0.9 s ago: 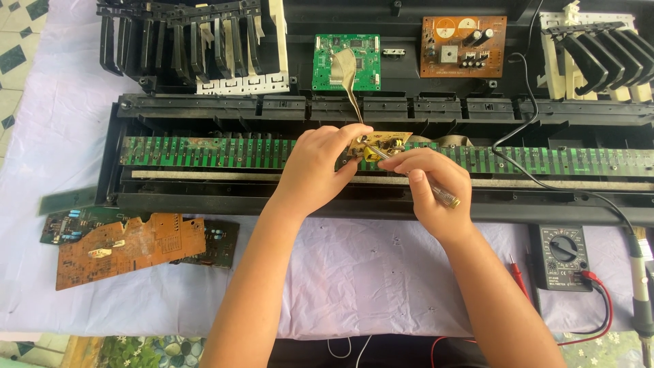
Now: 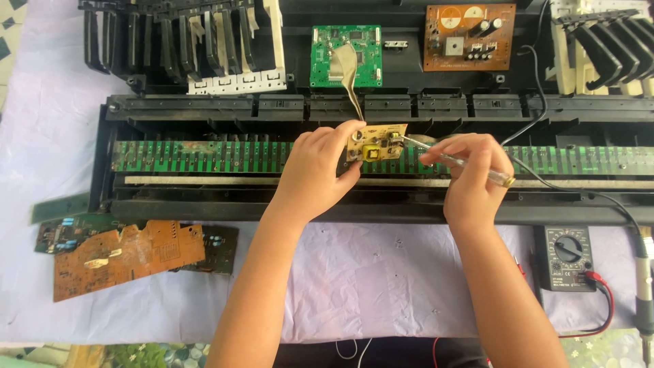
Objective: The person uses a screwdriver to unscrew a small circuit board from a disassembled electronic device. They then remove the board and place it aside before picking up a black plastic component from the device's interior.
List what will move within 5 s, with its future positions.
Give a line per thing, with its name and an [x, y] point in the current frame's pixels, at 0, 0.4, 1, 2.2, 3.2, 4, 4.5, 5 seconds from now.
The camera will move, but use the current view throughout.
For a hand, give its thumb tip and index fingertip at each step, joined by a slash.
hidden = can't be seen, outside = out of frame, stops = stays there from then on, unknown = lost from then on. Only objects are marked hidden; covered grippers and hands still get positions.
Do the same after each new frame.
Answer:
small yellow circuit board: [377, 143] [376, 148] [379, 150] [381, 164] stops
clear-handled screwdriver with yellow cap: [460, 163] [439, 172] [541, 205] [436, 165] [454, 163] [454, 165] [449, 166] [507, 168]
left hand: [355, 165]/[363, 128] [365, 169]/[361, 131] [365, 172]/[365, 135] [367, 185]/[364, 146] [367, 180]/[366, 142] [366, 183]/[370, 139] [365, 182]/[370, 143] [365, 179]/[373, 146]
right hand: [489, 140]/[450, 157] [441, 153]/[418, 170] [548, 172]/[510, 181] [430, 161]/[432, 151] [470, 169]/[469, 159] [469, 166]/[468, 153] [460, 168]/[458, 155] [499, 151]/[487, 156]

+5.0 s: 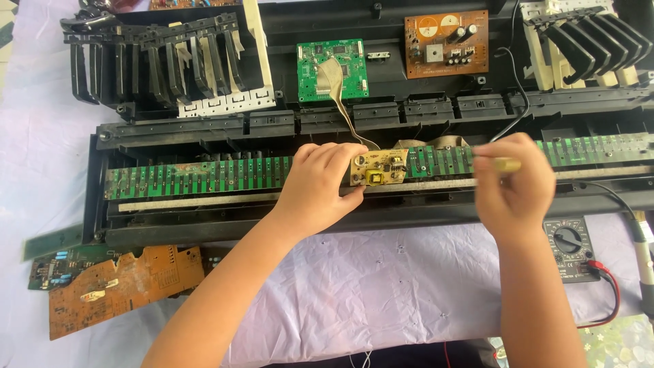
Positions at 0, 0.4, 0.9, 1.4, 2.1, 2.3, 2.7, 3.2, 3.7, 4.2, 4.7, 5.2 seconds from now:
small yellow circuit board: [379, 168] [381, 168] [399, 163] [396, 81] [391, 82] stops
clear-handled screwdriver with yellow cap: [499, 165] [417, 195] [422, 183] [427, 65] [414, 71] [411, 71] [381, 45] [236, 81] [229, 43] [405, 98] [518, 320] [529, 313]
black plastic five-key section: [194, 57] [194, 57] [194, 57] [194, 57] [194, 57] [194, 57] [194, 57] [197, 59] [190, 49] [277, 77] [424, 214] [367, 259]
left hand: [360, 187]/[365, 154] [364, 186]/[368, 153] [367, 183]/[378, 145] [365, 183]/[374, 170] [368, 184]/[374, 179] [368, 185]/[373, 180] [363, 188]/[362, 192] [361, 198]/[356, 203] [364, 200]/[353, 209] [375, 201]/[342, 215] [301, 274]/[385, 246] [339, 279]/[350, 253]
right hand: [488, 149]/[478, 154] [408, 171]/[411, 165] [432, 165]/[420, 154] [432, 71]/[427, 82] [412, 80]/[410, 72] [408, 78]/[410, 70] [381, 40]/[366, 31] [235, 86]/[237, 73] [236, 47]/[238, 39] [350, 99]/[371, 130] [503, 261]/[508, 283] [505, 305]/[531, 283]

